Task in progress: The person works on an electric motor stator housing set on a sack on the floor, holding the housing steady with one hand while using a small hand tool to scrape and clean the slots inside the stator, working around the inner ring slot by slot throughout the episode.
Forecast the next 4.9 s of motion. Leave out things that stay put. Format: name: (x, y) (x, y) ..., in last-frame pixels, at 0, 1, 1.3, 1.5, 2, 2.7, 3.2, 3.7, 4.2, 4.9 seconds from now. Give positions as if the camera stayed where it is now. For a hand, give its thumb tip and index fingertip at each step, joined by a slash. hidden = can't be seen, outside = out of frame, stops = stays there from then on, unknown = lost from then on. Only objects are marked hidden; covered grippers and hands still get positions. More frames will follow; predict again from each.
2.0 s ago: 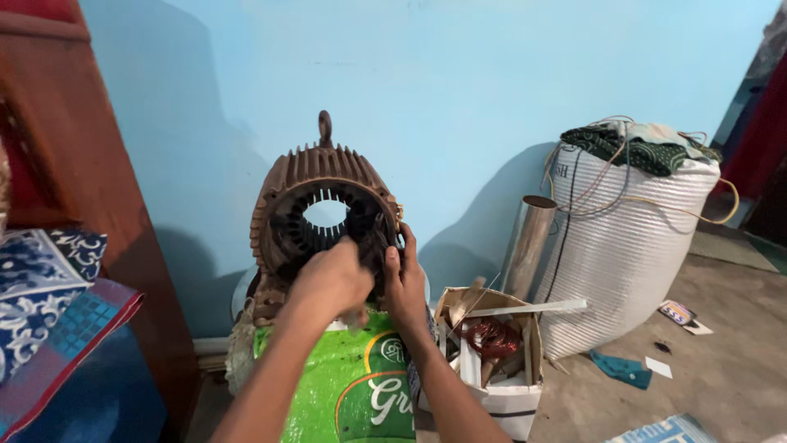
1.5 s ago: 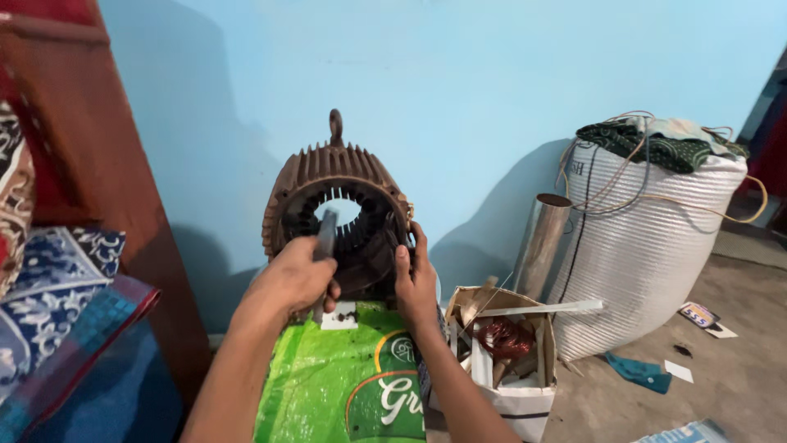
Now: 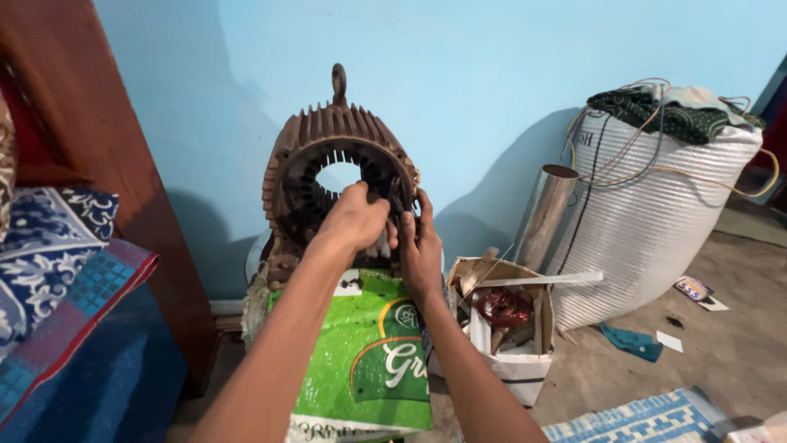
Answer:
flat metal scraping blade: (379, 221) (308, 207) (339, 214) (334, 206) (324, 222) (349, 203) (350, 200) (318, 214) (334, 229) (337, 223)
left hand: (384, 205)/(384, 204) (309, 251)/(306, 217) (350, 258)/(343, 243) (338, 254)/(329, 227) (310, 280)/(310, 235) (363, 255)/(342, 217) (357, 254)/(344, 211) (304, 266)/(300, 237) (334, 266)/(326, 235) (332, 273)/(325, 235)

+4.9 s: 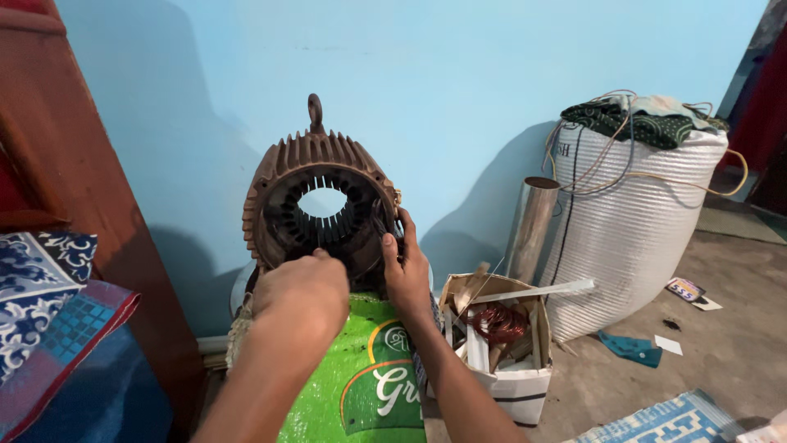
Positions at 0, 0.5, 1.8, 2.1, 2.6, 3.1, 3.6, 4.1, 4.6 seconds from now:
flat metal scraping blade: (320, 242) (322, 224) (326, 244) (324, 234) (314, 268) (340, 220) (359, 250) (344, 226) (354, 245)
left hand: (316, 292)/(309, 255) (333, 274)/(319, 243) (333, 299)/(315, 243) (332, 286)/(312, 239) (327, 290)/(313, 266) (350, 255)/(345, 258) (379, 249)/(358, 249) (381, 259)/(338, 229) (360, 296)/(336, 257)

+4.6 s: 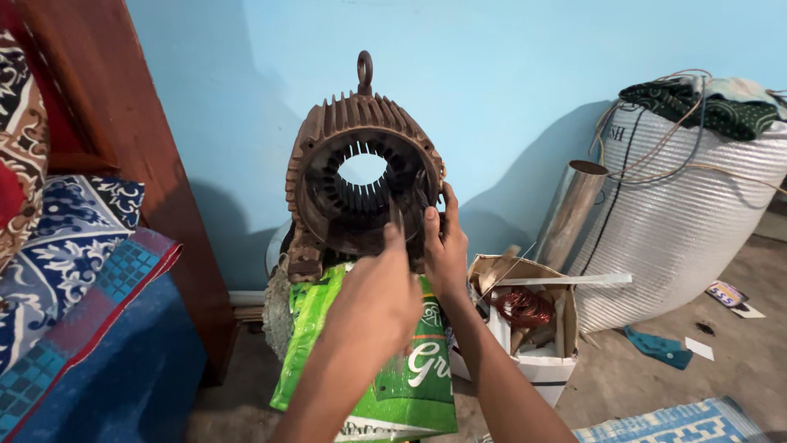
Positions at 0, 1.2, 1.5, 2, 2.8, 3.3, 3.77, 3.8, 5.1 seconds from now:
flat metal scraping blade: (396, 219) (393, 184) (393, 195) (358, 202) (354, 223) (351, 205) (352, 203) (352, 207) (350, 213)
left hand: (399, 271)/(376, 228) (419, 229)/(391, 195) (403, 254)/(384, 210) (336, 266)/(333, 229) (357, 258)/(348, 225) (347, 253)/(346, 214) (341, 261)/(337, 212) (345, 260)/(340, 214) (338, 263)/(345, 214)

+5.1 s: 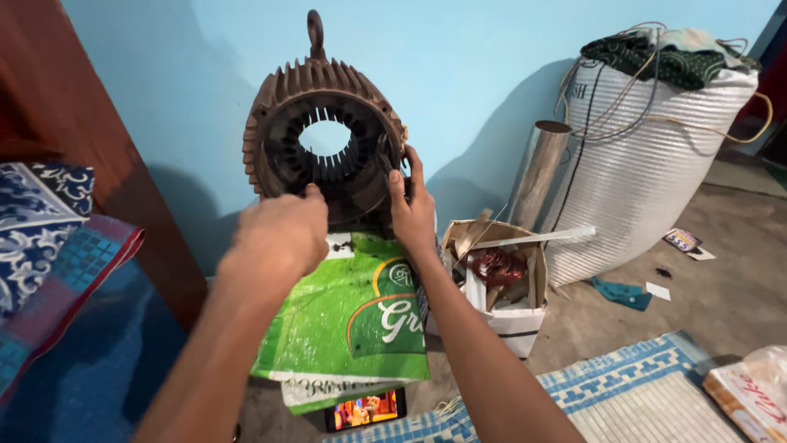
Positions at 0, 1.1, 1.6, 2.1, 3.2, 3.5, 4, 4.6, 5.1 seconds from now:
flat metal scraping blade: (312, 178) (312, 187) (331, 175) (335, 191) (337, 189) (330, 172) (332, 193) (325, 173) (329, 197)
left hand: (304, 227)/(308, 181) (291, 251)/(296, 202) (326, 246)/(318, 195) (337, 235)/(322, 194) (337, 240)/(326, 195) (338, 233)/(321, 185) (338, 257)/(322, 199) (344, 246)/(316, 188) (349, 269)/(318, 207)

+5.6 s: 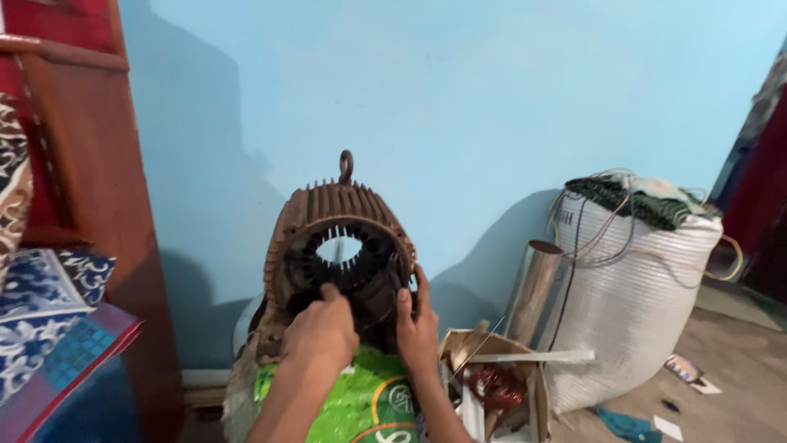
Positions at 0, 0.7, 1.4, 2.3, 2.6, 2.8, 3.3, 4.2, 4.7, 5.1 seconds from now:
flat metal scraping blade: (333, 276) (343, 282) (355, 360) (324, 316) (328, 316) (330, 319) (329, 305) (327, 322) (313, 307) (312, 306)
left hand: (350, 340)/(324, 291) (358, 345)/(338, 298) (324, 407)/(325, 390) (285, 291)/(265, 278) (283, 290)/(263, 279) (282, 291)/(262, 284) (280, 289)/(261, 277) (277, 289)/(258, 271) stops
right hand: (403, 292)/(419, 266) (405, 292)/(422, 267) (359, 398)/(369, 376) (314, 328)/(319, 289) (314, 308)/(321, 284) (316, 312)/(327, 283) (318, 304)/(322, 280) (314, 311)/(324, 279) (297, 290)/(301, 282) (293, 285)/(301, 278)

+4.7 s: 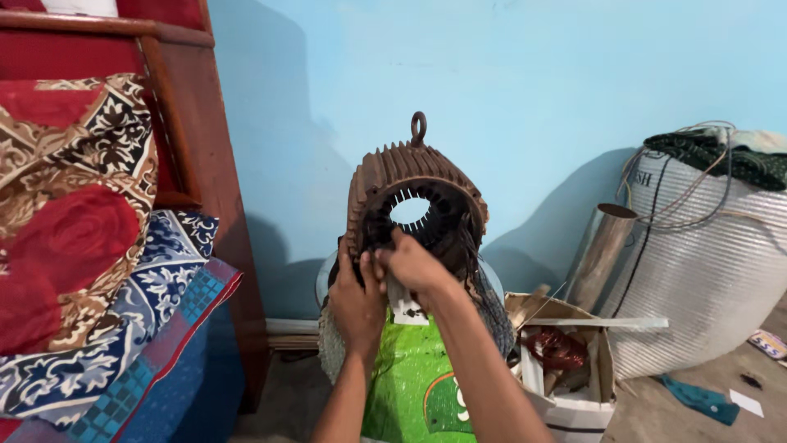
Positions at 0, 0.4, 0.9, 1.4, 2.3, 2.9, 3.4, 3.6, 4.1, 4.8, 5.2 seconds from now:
flat metal scraping blade: (393, 271) (392, 270) (408, 265) (409, 254) (408, 249) (408, 255) (417, 253) (408, 244) (420, 253) (400, 237) (446, 266)
right hand: (379, 254)/(382, 248) (376, 251)/(380, 244) (402, 259)/(393, 240) (394, 237)/(395, 232) (391, 223)/(396, 230) (396, 228)/(403, 234) (398, 236)/(397, 231) (391, 226)/(395, 234) (403, 221)/(411, 234) (385, 209)/(391, 223) (442, 278)/(437, 249)

